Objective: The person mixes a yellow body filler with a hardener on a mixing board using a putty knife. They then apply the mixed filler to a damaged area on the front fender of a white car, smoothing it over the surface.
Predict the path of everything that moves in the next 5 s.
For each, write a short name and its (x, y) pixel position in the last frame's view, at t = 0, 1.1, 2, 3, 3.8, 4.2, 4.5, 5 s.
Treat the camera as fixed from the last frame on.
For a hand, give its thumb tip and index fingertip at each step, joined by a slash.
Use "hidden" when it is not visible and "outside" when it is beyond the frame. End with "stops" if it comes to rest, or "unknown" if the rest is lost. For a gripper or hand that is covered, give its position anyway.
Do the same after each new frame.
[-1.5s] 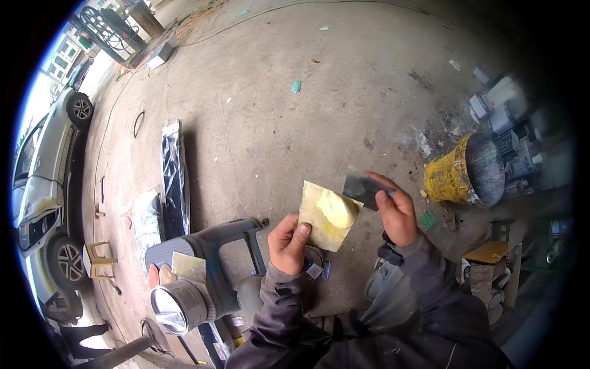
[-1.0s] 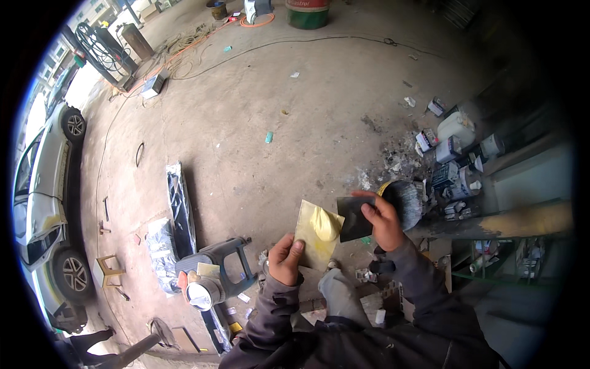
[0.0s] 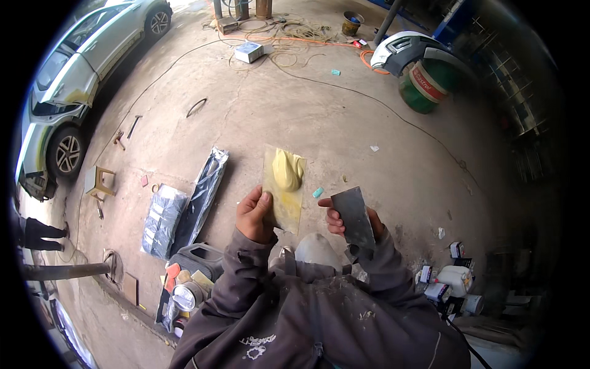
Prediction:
mixing board with yellow filler: (284, 188) (153, 82) (132, 51) (150, 6) outside outside outside outside
dark metal putty knife: (353, 217) (193, 53) (163, 2) outside outside hidden hidden hidden
left hand: (270, 195)/(282, 187) (147, 84)/(149, 86) (131, 51)/(131, 53) (149, 7)/(148, 8) outside outside outside outside
right hand: (350, 202)/(322, 202) (205, 46)/(201, 49) outside outside outside outside outside outside

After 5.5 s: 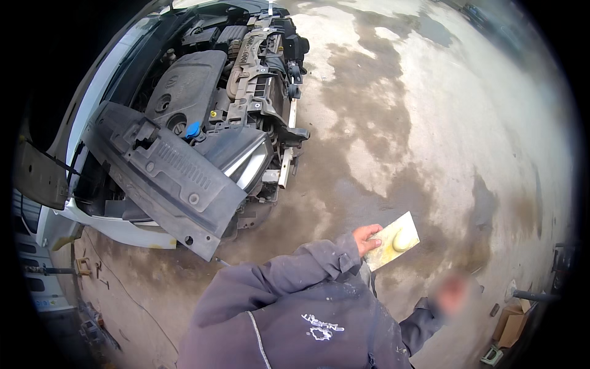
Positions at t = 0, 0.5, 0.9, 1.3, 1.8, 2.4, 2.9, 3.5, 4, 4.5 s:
mixing board with yellow filler: (391, 241) (436, 140) (422, 71) (403, 33) (356, 3) outside outside outside outside outside
dark metal putty knife: hidden (500, 165) (494, 58) (477, 35) outside outside outside outside outside outside
left hand: (380, 245)/(385, 240) (431, 141)/(430, 138) (419, 71)/(417, 70) (400, 33)/(400, 35) (354, 3)/(354, 5) outside outside outside outside outside
right hand: (464, 283)/(462, 281) (502, 167)/(500, 165) (495, 57)/(494, 56) (480, 31)/(477, 31) outside outside outside outside outside outside

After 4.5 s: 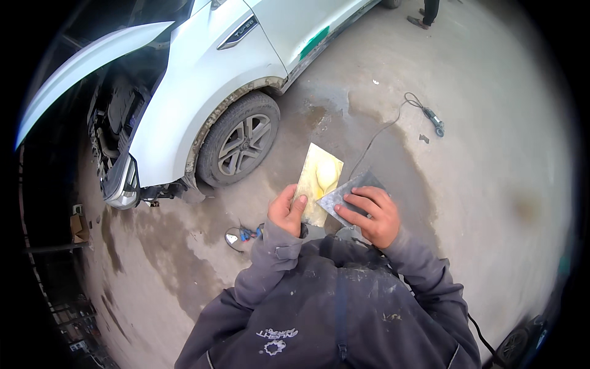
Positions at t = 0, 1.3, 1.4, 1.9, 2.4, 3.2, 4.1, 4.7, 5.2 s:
mixing board with yellow filler: (318, 183) (262, 113) (261, 112) (265, 111) (266, 111) (304, 109) (323, 89) stops
dark metal putty knife: (350, 198) (300, 72) (299, 70) (288, 79) (292, 88) (309, 118) (329, 99) (329, 101) (323, 100)
left hand: (303, 197)/(305, 186) (253, 112)/(255, 114) (254, 112)/(256, 113) (257, 111)/(259, 112) (259, 110)/(262, 111) (300, 115)/(300, 113) (273, 72)/(268, 59) (282, 133)/(270, 130) (289, 103)/(282, 91)
right hand: (357, 216)/(339, 207) (303, 69)/(301, 64) (303, 68)/(302, 62) (291, 77)/(290, 72) (296, 87)/(292, 83) (314, 116)/(311, 116) (331, 98)/(330, 97) (333, 99)/(331, 96) (329, 98)/(326, 94)

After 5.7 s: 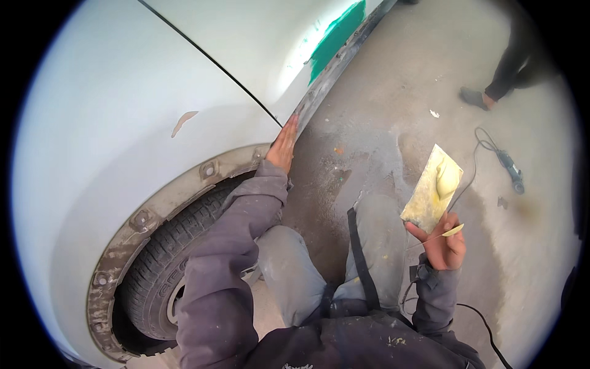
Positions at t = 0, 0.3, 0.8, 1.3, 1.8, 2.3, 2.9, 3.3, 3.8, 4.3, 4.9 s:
mixing board with yellow filler: (433, 189) (450, 191) (392, 204) (314, 225) (254, 285) (249, 292) (247, 289) (251, 288) (253, 290) (249, 295) (250, 301)
dark metal putty knife: (441, 235) (450, 232) (404, 247) (329, 269) (303, 174) (220, 133) (210, 153) (218, 152) (220, 125) (214, 162) (209, 160)
left hand: (292, 148)/(296, 123) (290, 149)/(297, 121) (294, 251)/(275, 237) (305, 242)/(317, 230) (247, 299)/(253, 281) (241, 306)/(245, 291) (252, 308)/(242, 293) (247, 300)/(239, 292) (251, 302)/(242, 296) (250, 311)/(243, 303) (243, 314)/(243, 298)
right hand: (451, 235)/(447, 230) (461, 234)/(458, 227) (418, 241)/(406, 237) (339, 260)/(323, 254) (314, 168)/(303, 145) (255, 155)/(205, 132) (242, 170)/(201, 139) (245, 166)/(209, 133) (242, 153)/(203, 116) (234, 176)/(193, 164) (212, 179)/(185, 185)

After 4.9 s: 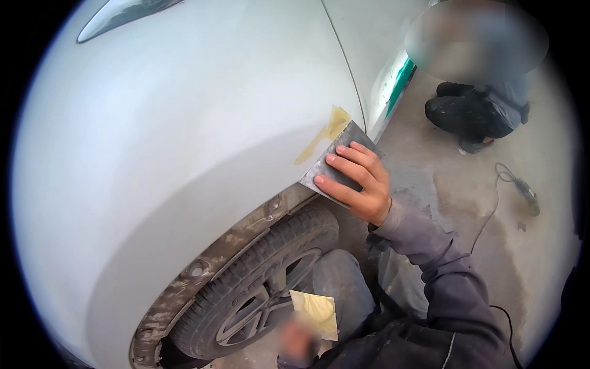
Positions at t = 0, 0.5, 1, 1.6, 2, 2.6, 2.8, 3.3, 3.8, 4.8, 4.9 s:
mixing board with yellow filler: (315, 314) (318, 310) (348, 252) (307, 250) (302, 283) (298, 293) (297, 297) (294, 300) (288, 298) (296, 297) (301, 292)
dark metal putty knife: (339, 162) (358, 176) (392, 235) (368, 243) (356, 119) (347, 142) (312, 180) (347, 136) (366, 123) (350, 131) (353, 146)
left hand: (309, 327)/(306, 312) (310, 320)/(316, 305) (336, 270)/(339, 251) (306, 274)/(304, 262) (296, 304)/(295, 283) (288, 310)/(283, 285) (287, 314)/(284, 287) (284, 315)/(288, 292) (279, 315)/(281, 289) (287, 313)/(287, 290) (291, 309)/(293, 288)
right hand: (333, 180)/(317, 180) (352, 193)/(345, 185) (391, 241)/(377, 226) (385, 238)/(367, 232) (369, 141)/(356, 111) (352, 162)/(346, 120) (323, 207)/(310, 165) (352, 154)/(345, 117) (378, 139)/(364, 109) (363, 150)/(349, 118) (360, 163)/(344, 134)

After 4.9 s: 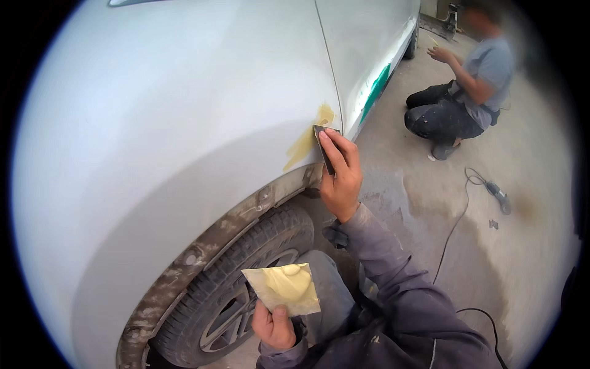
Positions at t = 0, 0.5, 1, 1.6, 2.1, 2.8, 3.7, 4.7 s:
mixing board with yellow filler: (284, 289) (322, 233) (300, 228) (301, 269) (294, 271) (296, 259) (298, 263) (309, 267)
dark metal putty knife: (327, 148) (371, 211) (347, 238) (321, 151) (325, 164) (325, 117) (336, 166) (326, 122)
left hand: (277, 305)/(275, 286) (309, 250)/(313, 237) (296, 250)/(294, 242) (294, 287)/(294, 282) (292, 288)/(286, 269) (288, 277)/(284, 255) (290, 280)/(287, 258) (303, 282)/(297, 260)
right hand: (333, 164)/(320, 136) (375, 221)/(361, 205) (363, 237)/(347, 228) (333, 167)/(316, 136) (340, 177)/(326, 152) (340, 138)/(325, 111) (339, 183)/(316, 177) (344, 140)/(324, 117)

